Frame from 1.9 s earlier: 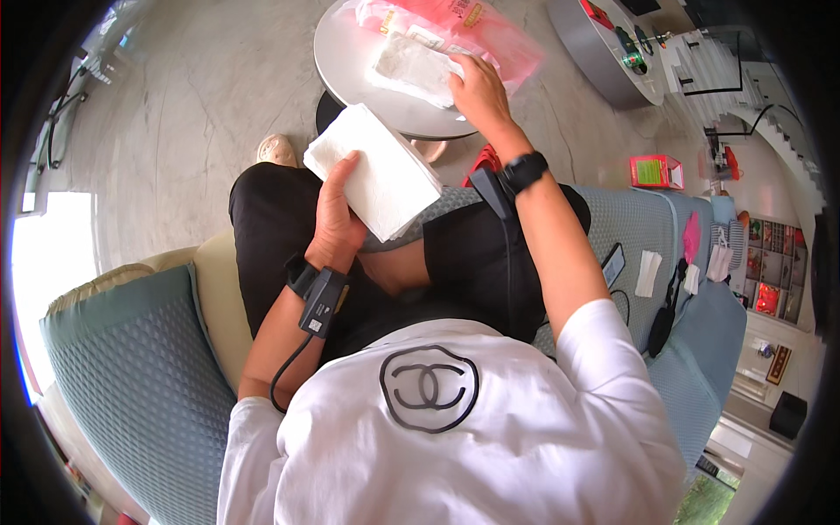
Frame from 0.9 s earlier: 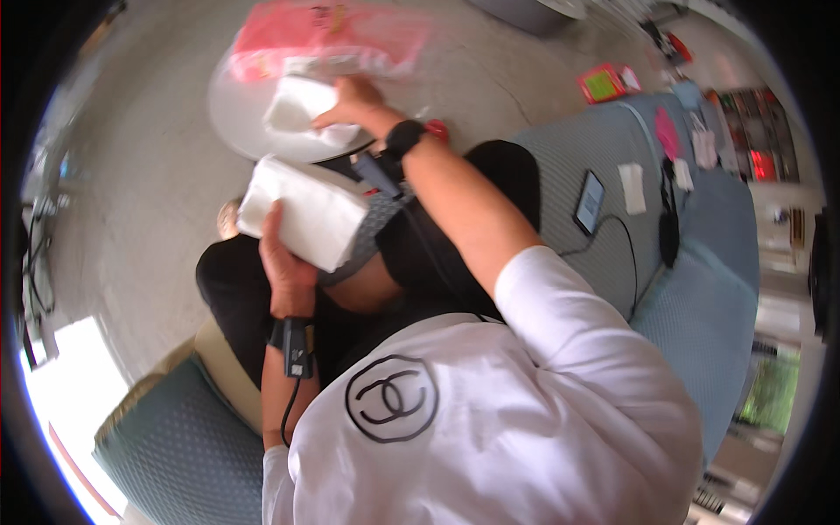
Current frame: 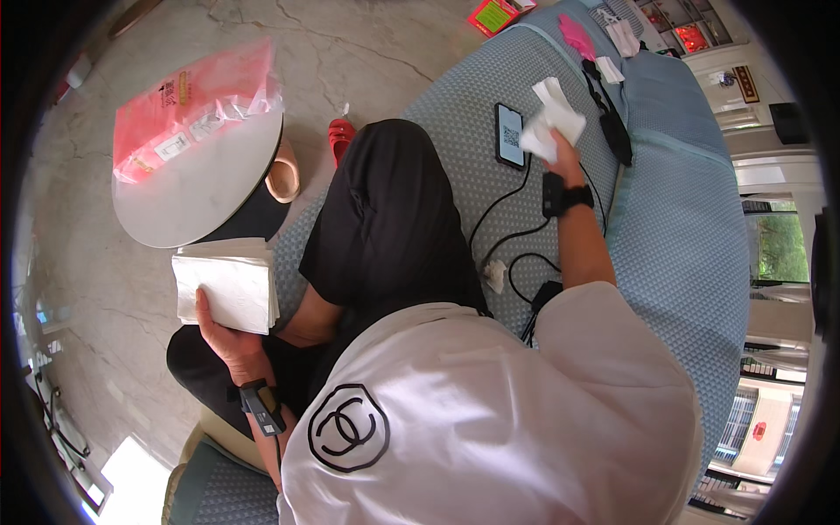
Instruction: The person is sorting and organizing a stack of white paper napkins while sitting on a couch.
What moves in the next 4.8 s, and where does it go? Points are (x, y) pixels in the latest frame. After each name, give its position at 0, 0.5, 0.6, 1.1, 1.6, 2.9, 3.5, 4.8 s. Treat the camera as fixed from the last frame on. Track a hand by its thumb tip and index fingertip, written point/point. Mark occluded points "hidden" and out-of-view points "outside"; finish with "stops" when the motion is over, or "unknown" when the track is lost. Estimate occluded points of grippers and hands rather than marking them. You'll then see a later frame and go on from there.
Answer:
thick stack of white paper napkins: (227, 285) (226, 291) (239, 281) (238, 284) (245, 271) (237, 266) (234, 270) (244, 277)
loose crumpled white napkin: (551, 130) (550, 189) stops
right hand: (549, 123)/(549, 122) (564, 142)/(591, 138) (541, 99)/(567, 85) (222, 251)/(220, 234) (234, 261)/(229, 230) (229, 242)/(221, 220) (228, 254)/(221, 242) (237, 277)/(220, 251)

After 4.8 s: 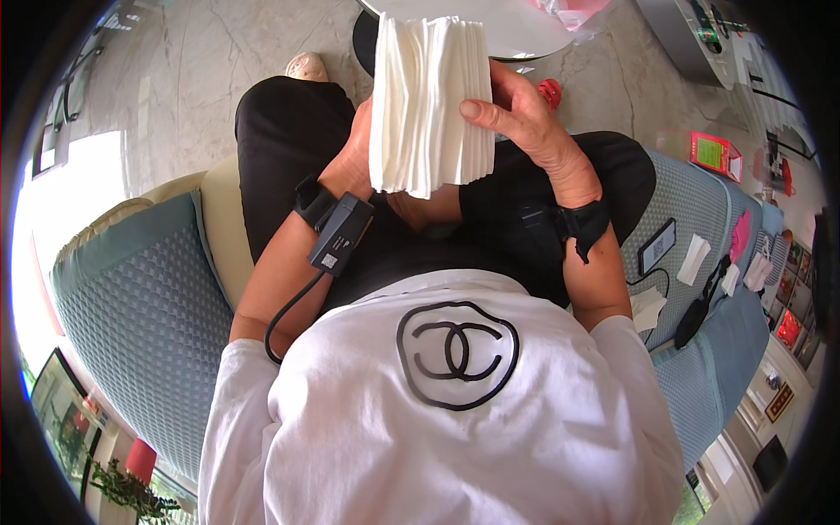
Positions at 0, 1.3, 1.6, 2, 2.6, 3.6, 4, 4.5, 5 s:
thick stack of white paper napkins: (430, 105) (434, 104) (431, 110) (435, 119) (447, 119) (439, 100) stops
left hand: (383, 70)/(428, 82) (386, 66)/(421, 82) (397, 79)/(426, 90) (410, 92)/(432, 94) (400, 61)/(432, 82) (376, 59)/(419, 80) (375, 55)/(423, 69) (382, 60)/(426, 70) (384, 59)/(428, 73)
right hand: (462, 103)/(449, 64) (458, 110)/(449, 70) (455, 109)/(447, 72) (482, 68)/(479, 51) (476, 70)/(481, 34) (481, 69)/(464, 48) (469, 78)/(463, 52) (477, 77)/(460, 56) (462, 91)/(453, 63)

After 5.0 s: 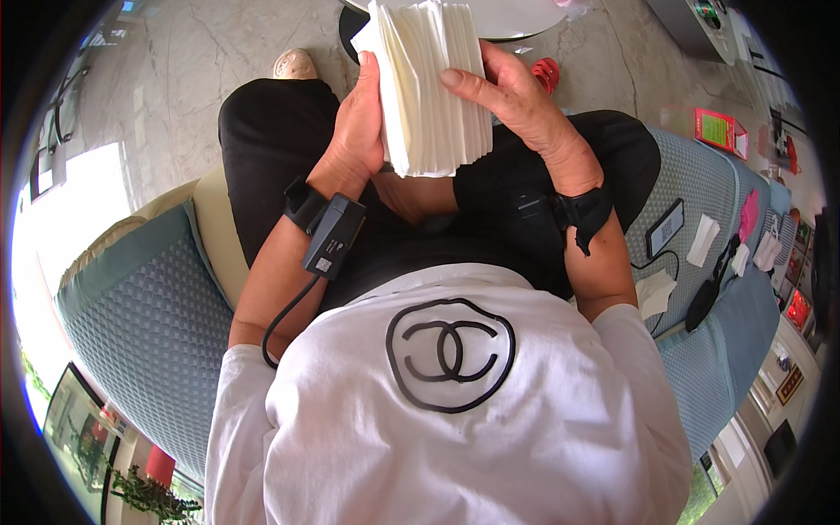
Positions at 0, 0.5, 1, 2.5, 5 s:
thick stack of white paper napkins: (428, 87) (421, 83) (427, 86) (400, 93) (401, 96)
left hand: (363, 50)/(413, 60) (372, 64)/(406, 62) (371, 56)/(411, 56) (377, 88)/(388, 60) unknown
right hand: (444, 77)/(436, 48) (448, 83)/(438, 48) (455, 82)/(443, 58) (462, 61)/(435, 45) (447, 82)/(431, 50)

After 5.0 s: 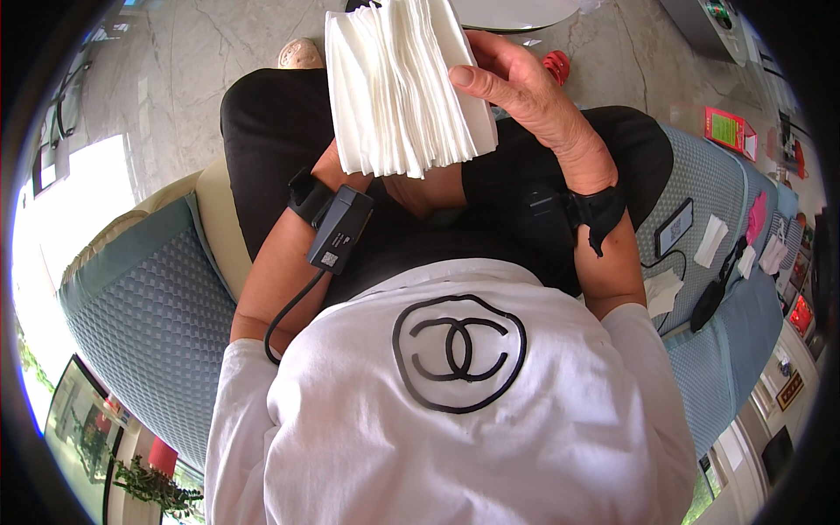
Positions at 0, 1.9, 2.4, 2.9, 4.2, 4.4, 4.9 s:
right hand: (456, 73)/(440, 40) (458, 69)/(444, 32) (462, 64)/(448, 34) (448, 70)/(441, 36) (443, 80)/(438, 42) stops

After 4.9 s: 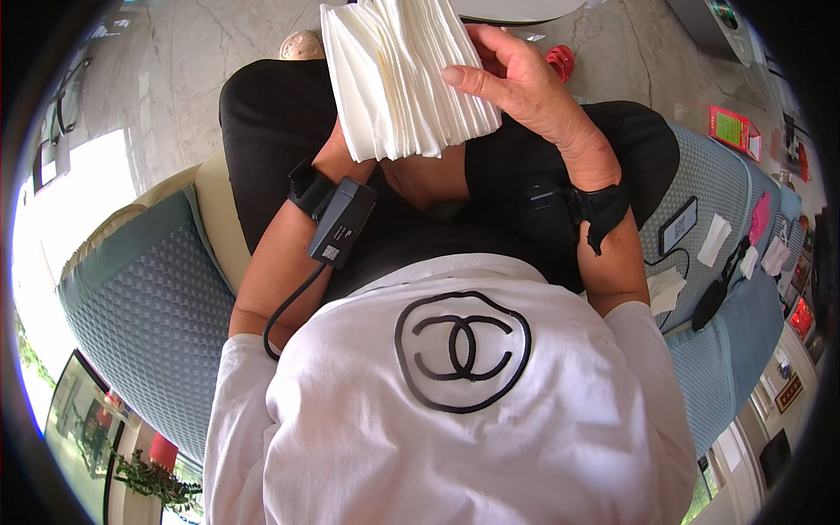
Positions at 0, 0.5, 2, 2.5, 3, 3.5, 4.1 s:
thick stack of white paper napkins: (411, 76) (415, 77) (429, 80) (427, 78) (436, 74) (456, 72) (444, 66)
left hand: (395, 42)/(423, 47) (373, 50)/(410, 50) (398, 43)/(410, 39) (384, 50)/(419, 54) (387, 49)/(427, 45) (412, 51)/(437, 57) (391, 35)/(418, 37)
right hand: (446, 71)/(441, 33) (441, 78)/(439, 38) (444, 73)/(443, 48) (452, 65)/(449, 47) (465, 59)/(459, 40) (472, 51)/(466, 39) (452, 62)/(457, 36)

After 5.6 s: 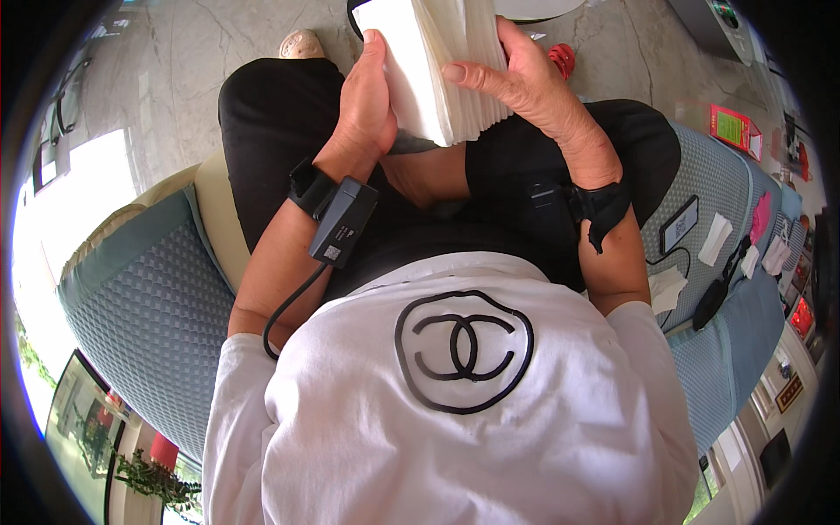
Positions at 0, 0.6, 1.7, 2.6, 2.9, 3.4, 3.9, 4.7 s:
thick stack of white paper napkins: (436, 66) (446, 73) (455, 82) (452, 79) (454, 81) (457, 84) (456, 84) (437, 71)
left hand: (370, 28)/(406, 34) (396, 26)/(421, 30) (407, 29)/(432, 38) (406, 27)/(431, 34) (408, 27)/(431, 37) (415, 30)/(435, 37) (416, 31)/(433, 38) (389, 23)/(416, 28)
right hand: (449, 69)/(456, 18) (481, 22)/outside (493, 29)/(485, 4) (501, 37)/outside (502, 39)/(488, 7) (502, 37)/(487, 3) (482, 23)/(495, 1) (462, 45)/outside

